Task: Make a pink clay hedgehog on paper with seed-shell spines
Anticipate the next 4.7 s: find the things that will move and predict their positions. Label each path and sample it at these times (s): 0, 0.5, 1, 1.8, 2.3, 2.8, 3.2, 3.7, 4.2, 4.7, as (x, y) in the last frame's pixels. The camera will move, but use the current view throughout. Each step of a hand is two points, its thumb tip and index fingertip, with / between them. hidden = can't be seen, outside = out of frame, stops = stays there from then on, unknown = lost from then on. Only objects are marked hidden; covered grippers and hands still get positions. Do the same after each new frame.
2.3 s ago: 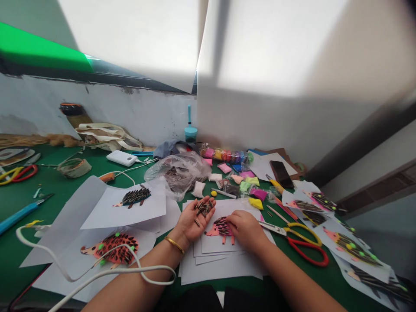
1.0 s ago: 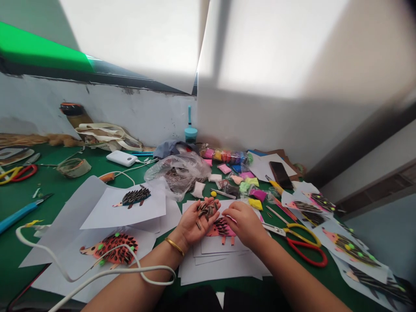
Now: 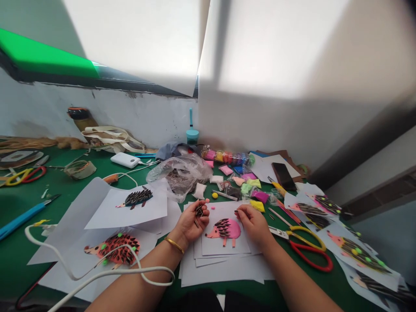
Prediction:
handful of sunflower seed shells: (199, 212) (198, 208) (198, 209) (199, 207) (204, 210) (209, 214) (211, 215) (211, 217) (199, 209) (199, 208)
single dark seed shell: (237, 212) (235, 214) (234, 212) (234, 212) (234, 212) (221, 212) (225, 214) (229, 217) (233, 220) (230, 228)
left hand: (201, 200)/(204, 201) (202, 199)/(203, 199) (201, 195)/(203, 199) (200, 197)/(205, 196) (200, 196)/(210, 194) (205, 199)/(216, 197) (207, 200)/(216, 199) (209, 203)/(213, 203) (201, 199)/(203, 199) (199, 199)/(202, 199)
right hand: (240, 211)/(237, 213) (239, 214)/(236, 214) (239, 214)/(235, 212) (239, 214)/(236, 215) (239, 214)/(234, 211) (224, 218)/(217, 212) (218, 208)/(214, 209) (215, 210)/(210, 213) (238, 219)/(236, 222) (235, 228)/(234, 231)

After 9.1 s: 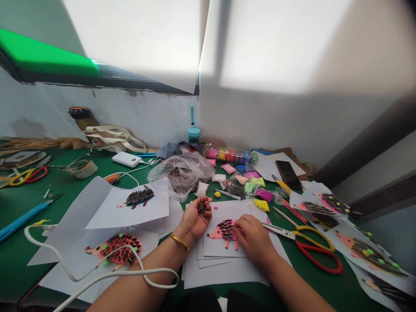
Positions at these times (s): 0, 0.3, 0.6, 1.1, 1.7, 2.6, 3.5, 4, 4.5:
handful of sunflower seed shells: (202, 209) (201, 208) (201, 209) (203, 209) (210, 214) (207, 210) (200, 205) (198, 205) hidden
left hand: (202, 199)/(206, 198) (202, 198)/(206, 198) (203, 199)/(206, 199) (202, 198)/(207, 197) (206, 197)/(217, 197) (202, 195)/(213, 194) (196, 195)/(202, 193) (198, 194)/(199, 199) (213, 216)/(210, 216)
right hand: (237, 228)/(235, 230) (237, 228)/(235, 230) (236, 227)/(235, 231) (238, 226)/(237, 227) (214, 210)/(210, 209) (243, 224)/(239, 225) (248, 227)/(244, 228) (250, 225)/(247, 225) (250, 225)/(247, 227)

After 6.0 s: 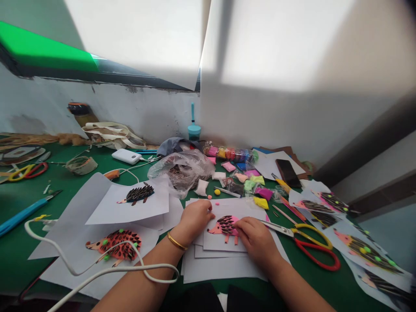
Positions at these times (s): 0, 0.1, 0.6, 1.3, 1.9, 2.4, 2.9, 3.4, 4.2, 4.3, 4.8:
handful of sunflower seed shells: hidden hidden hidden hidden hidden hidden hidden (211, 208) (210, 208) (200, 204) (198, 204)
single dark seed shell: hidden hidden hidden hidden hidden hidden hidden hidden (219, 200) (231, 206) (238, 229)
left hand: (212, 216)/(211, 211) (212, 216)/(211, 212) (212, 216)/(210, 211) (213, 216)/(211, 211) (213, 216)/(211, 211) (213, 216)/(211, 211) (214, 206)/(212, 209) (200, 191)/(217, 192) (200, 191)/(215, 193) (194, 190)/(205, 191) (192, 192)/(201, 193)
right hand: (240, 228)/(234, 227) (239, 228)/(233, 227) (237, 228)/(232, 227) (237, 228)/(232, 227) (237, 228)/(232, 228) (237, 228)/(232, 228) (240, 227)/(235, 223) (230, 215)/(225, 212) (224, 202)/(221, 202) (236, 209)/(230, 208) (242, 229)/(237, 231)

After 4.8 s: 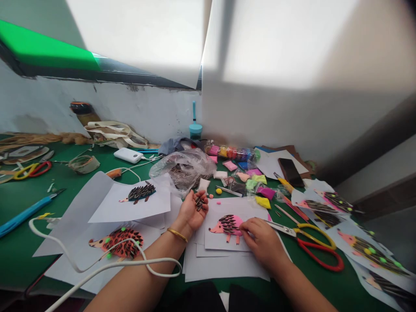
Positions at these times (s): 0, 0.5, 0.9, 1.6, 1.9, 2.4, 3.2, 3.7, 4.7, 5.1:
handful of sunflower seed shells: (199, 203) (199, 204) (199, 204) (199, 203) (200, 203) (200, 204) (210, 207) (213, 210) (204, 203) (204, 203)
left hand: (193, 191)/(202, 192) (194, 191)/(203, 192) (195, 191)/(203, 192) (195, 191)/(203, 192) (195, 191)/(203, 192) (195, 190)/(203, 192) (201, 190)/(218, 193) (203, 191)/(218, 197) (193, 189)/(207, 190) (193, 189)/(207, 191)
right hand: (243, 229)/(239, 230) (241, 231)/(238, 232) (240, 229)/(236, 230) (244, 232)/(241, 231) (242, 231)/(237, 232) (241, 229)/(237, 231) (214, 211)/(214, 213) (218, 200)/(217, 203) (246, 233)/(241, 234) (244, 233)/(238, 233)

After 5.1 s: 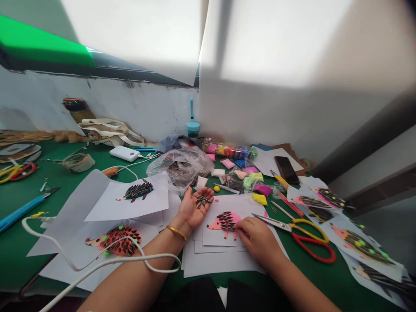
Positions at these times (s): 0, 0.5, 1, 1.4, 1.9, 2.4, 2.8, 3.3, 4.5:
left hand: (191, 187)/(205, 188) (192, 187)/(205, 188) (191, 187)/(204, 188) (191, 187)/(204, 188) (192, 187)/(205, 188) (192, 187)/(205, 188) (194, 186)/(210, 188) (198, 187)/(217, 189) (190, 185)/(206, 185)
right hand: (241, 230)/(236, 230) (240, 229)/(236, 232) (244, 230)/(239, 226) (243, 226)/(239, 228) (239, 224)/(237, 227) (239, 225)/(238, 228) (239, 219)/(237, 222) (214, 204)/(213, 204) (241, 209)/(238, 209)

